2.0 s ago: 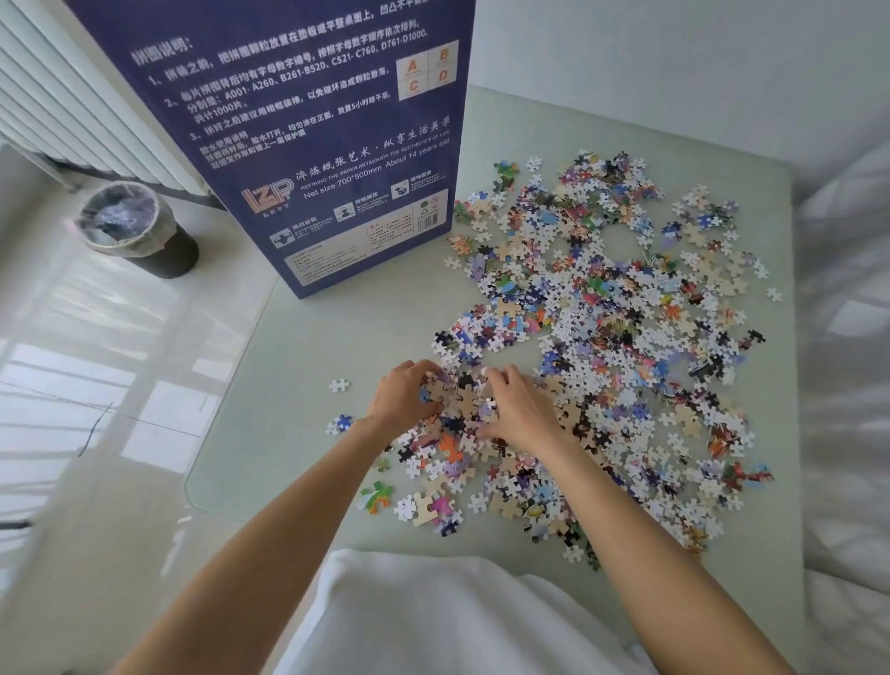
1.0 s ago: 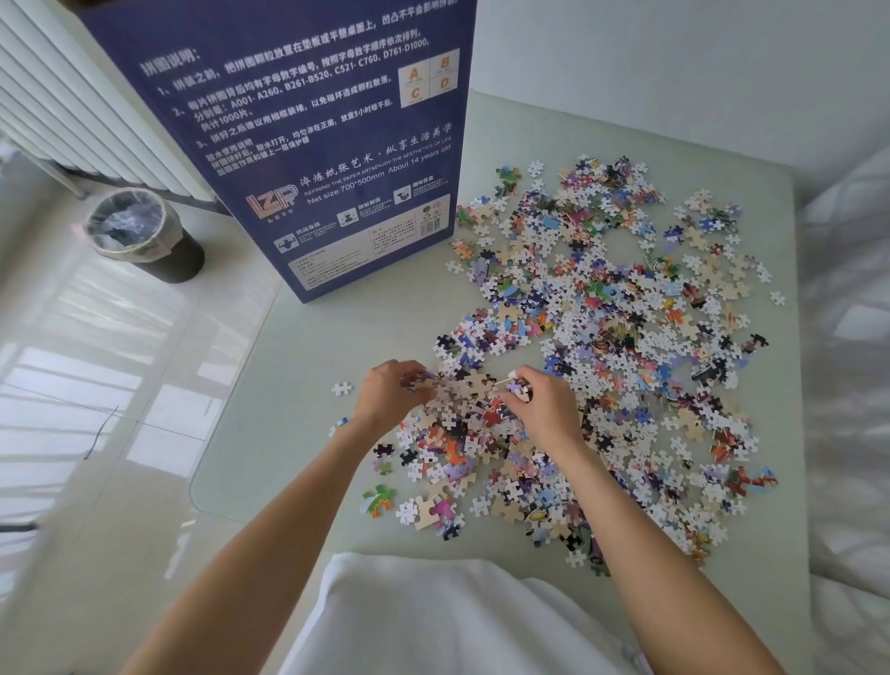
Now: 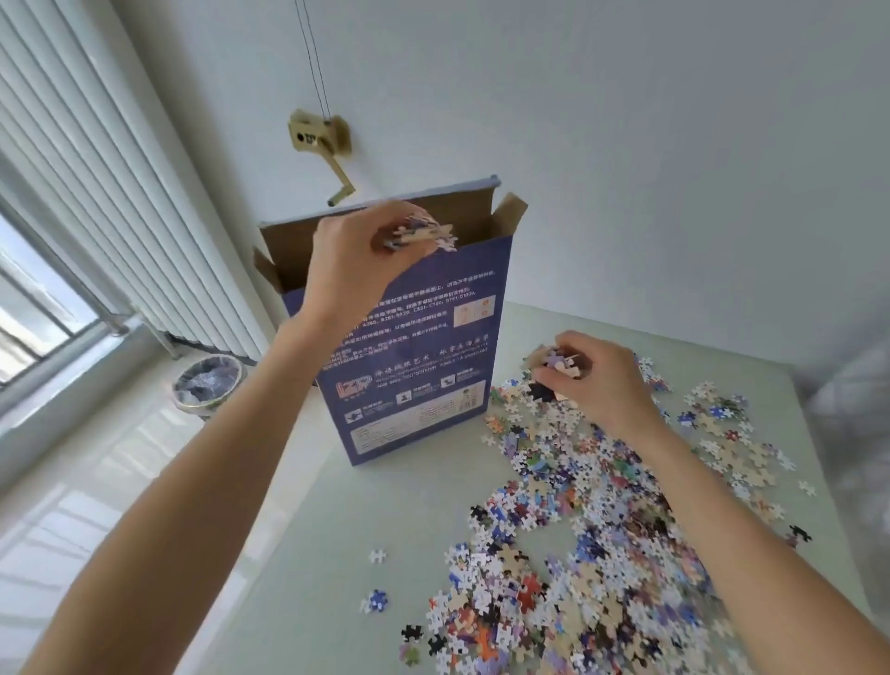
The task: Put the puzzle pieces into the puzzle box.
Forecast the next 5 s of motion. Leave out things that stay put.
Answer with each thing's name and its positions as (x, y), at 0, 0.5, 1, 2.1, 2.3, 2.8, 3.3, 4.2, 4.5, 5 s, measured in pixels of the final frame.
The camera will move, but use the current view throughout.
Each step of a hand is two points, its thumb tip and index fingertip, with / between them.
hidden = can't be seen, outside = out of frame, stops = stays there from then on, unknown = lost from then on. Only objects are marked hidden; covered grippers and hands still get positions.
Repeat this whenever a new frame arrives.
handful of puzzle pieces: (421, 235) (385, 238) hidden hidden hidden hidden hidden hidden hidden hidden
handful of puzzle pieces: (559, 363) (459, 204) (411, 237) hidden hidden hidden hidden hidden hidden hidden
handful of puzzle pieces: hidden hidden hidden hidden hidden hidden (494, 563) (492, 540) (484, 536) (500, 561)
handful of puzzle pieces: hidden hidden hidden hidden hidden hidden (540, 551) (532, 526) (553, 520) (556, 535)
left hand: (435, 242)/(428, 221) (387, 243)/(386, 226) (388, 264)/(392, 254) (437, 398)/(445, 389) (447, 453)/(439, 425) (487, 488)/(470, 454) (512, 601)/(495, 511) (500, 552)/(494, 525) (489, 546)/(484, 530) (508, 590)/(499, 532)
right hand: (531, 371)/(542, 360) (450, 205)/(454, 199) (405, 239)/(400, 233) (515, 437)/(506, 425) (521, 466)/(520, 443) (492, 467)/(489, 449) (524, 583)/(550, 505) (523, 536)/(533, 504) (543, 527)/(552, 504) (545, 535)/(559, 516)

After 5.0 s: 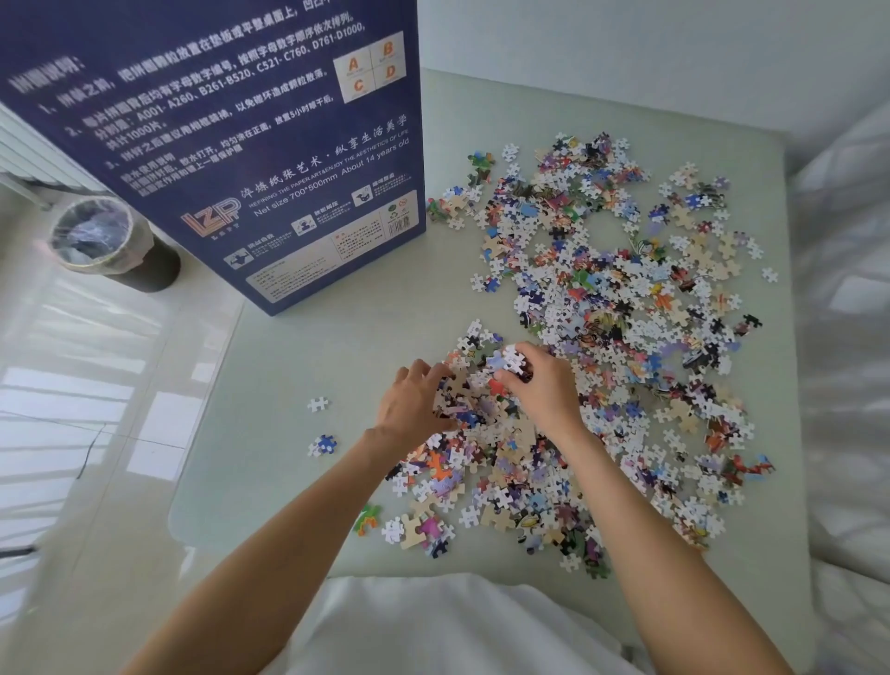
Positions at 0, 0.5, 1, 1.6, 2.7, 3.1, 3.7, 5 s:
handful of puzzle pieces: (451, 394) (434, 380) (429, 384) (258, 58) hidden hidden hidden hidden
handful of puzzle pieces: (508, 363) (518, 371) (526, 370) (545, 224) outside hidden hidden hidden
left hand: (459, 419)/(448, 367) (444, 397)/(437, 371) (435, 394)/(439, 373) (281, 78)/(279, 6) outside outside (329, 283)/(339, 264) (443, 456)/(434, 406)
right hand: (495, 366)/(511, 344) (504, 377)/(518, 356) (516, 374)/(529, 349) (514, 242)/(539, 196) outside outside (476, 296)/(457, 277) (449, 457)/(478, 395)

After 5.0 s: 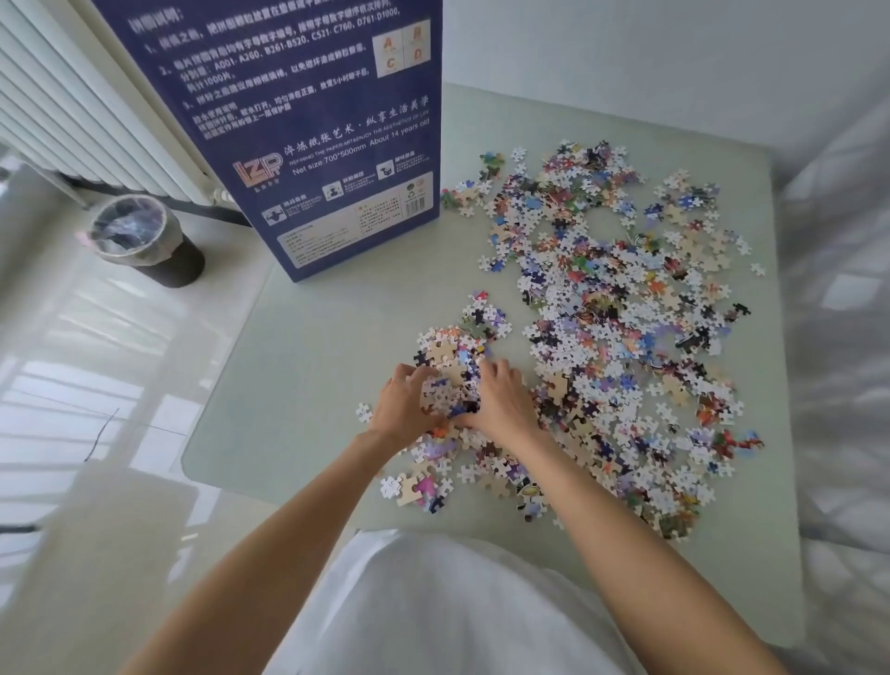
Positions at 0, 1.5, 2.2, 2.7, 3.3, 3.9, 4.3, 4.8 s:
handful of puzzle pieces: (437, 397) (405, 381) outside outside hidden hidden hidden hidden
handful of puzzle pieces: (470, 392) (487, 368) (481, 87) outside outside hidden hidden hidden
left hand: (446, 415)/(439, 369) (411, 386)/(413, 371) outside outside outside outside (373, 351)/(369, 320) (377, 477)/(384, 406)
right hand: (451, 417)/(481, 362) (479, 374)/(492, 353) (470, 101)/(488, 64) outside outside (372, 64)/(368, 53) (445, 327)/(458, 289) (422, 413)/(427, 360)

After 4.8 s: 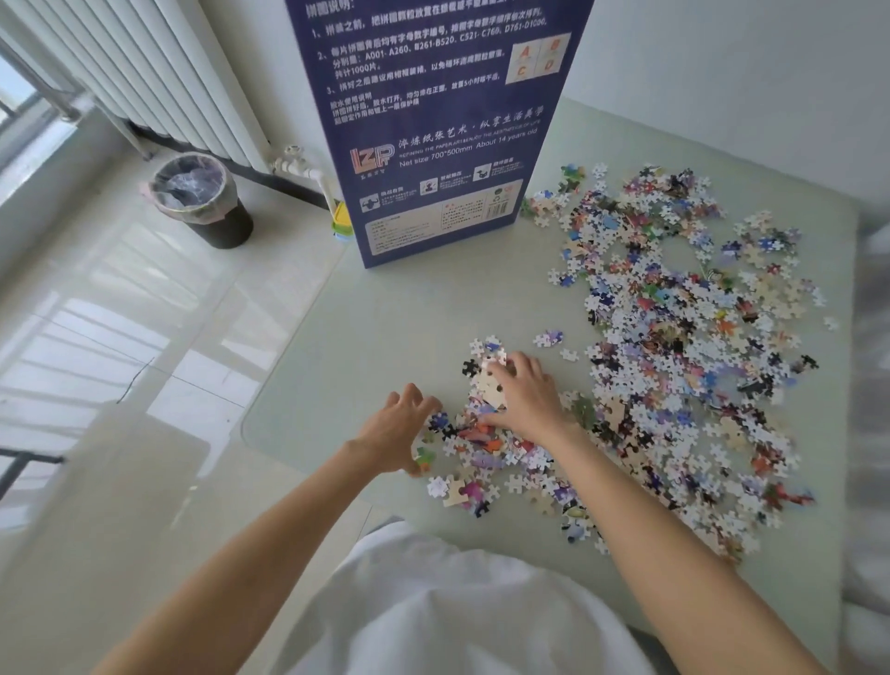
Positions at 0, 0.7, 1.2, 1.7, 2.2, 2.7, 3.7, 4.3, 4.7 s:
handful of puzzle pieces: (437, 429) (458, 422) (478, 414) (487, 415) (496, 420) (500, 416) outside outside outside
handful of puzzle pieces: (491, 384) (501, 390) (512, 399) (516, 411) (549, 403) (540, 412) (618, 211) outside outside
left hand: (426, 472)/(440, 403) (459, 427)/(454, 404) (492, 428)/(479, 388) (498, 436)/(489, 380) (505, 439)/(498, 386) (507, 429)/(499, 397) outside outside outside
right hand: (477, 417)/(487, 365) (498, 404)/(501, 374) (494, 403)/(502, 393) (503, 431)/(508, 394) (534, 407)/(542, 386) (534, 420)/(542, 394) (589, 227)/(599, 195) outside outside

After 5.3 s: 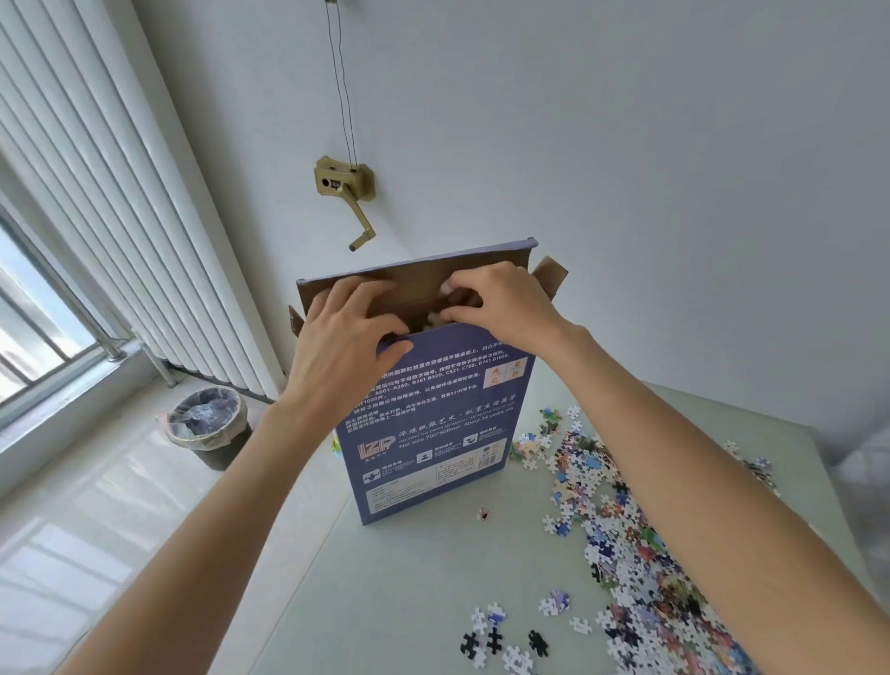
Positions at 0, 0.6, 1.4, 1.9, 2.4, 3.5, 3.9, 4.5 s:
left hand: (405, 343)/(401, 331) (427, 331)/(408, 307) (432, 326)/(424, 290) (474, 546)/(477, 527) outside (579, 608)/(549, 541) (561, 484)/(537, 445) (579, 481)/(559, 453)
right hand: (439, 306)/(440, 288) (462, 300)/(468, 277) (482, 306)/(484, 278) (579, 615)/(577, 580) outside (563, 529)/(556, 504) (609, 558)/(605, 544) (621, 500)/(619, 488)

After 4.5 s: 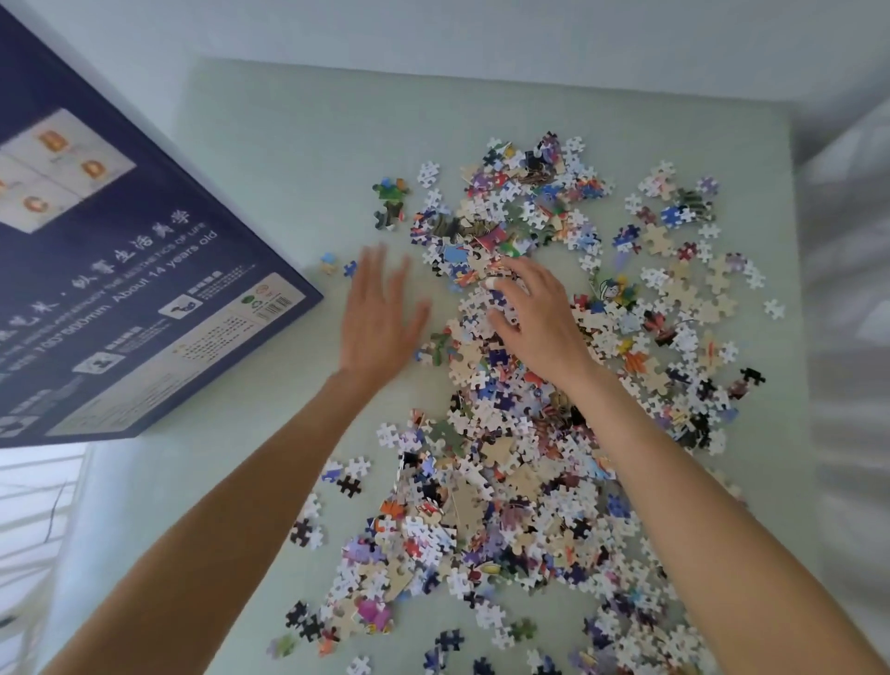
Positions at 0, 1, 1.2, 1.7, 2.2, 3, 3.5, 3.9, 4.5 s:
handful of puzzle pieces: hidden (437, 490) (426, 491) (428, 484) (430, 492) (407, 506) (357, 511) (228, 546) hidden
handful of puzzle pieces: hidden (489, 455) (504, 465) (467, 464) (468, 470) (463, 479) (464, 500) (439, 534) hidden
left hand: (427, 296)/(402, 257) (466, 507)/(451, 427) (443, 519)/(428, 429) (441, 511)/(435, 448) (439, 505)/(437, 457) (406, 526)/(413, 488) (369, 531)/(368, 492) (253, 572)/(247, 522) unknown
right hand: (490, 306)/(492, 286) (476, 472)/(471, 437) (488, 483)/(510, 416) (453, 494)/(463, 430) (455, 498)/(461, 437) (462, 487)/(464, 442) (456, 512)/(461, 474) (415, 548)/(423, 495) unknown

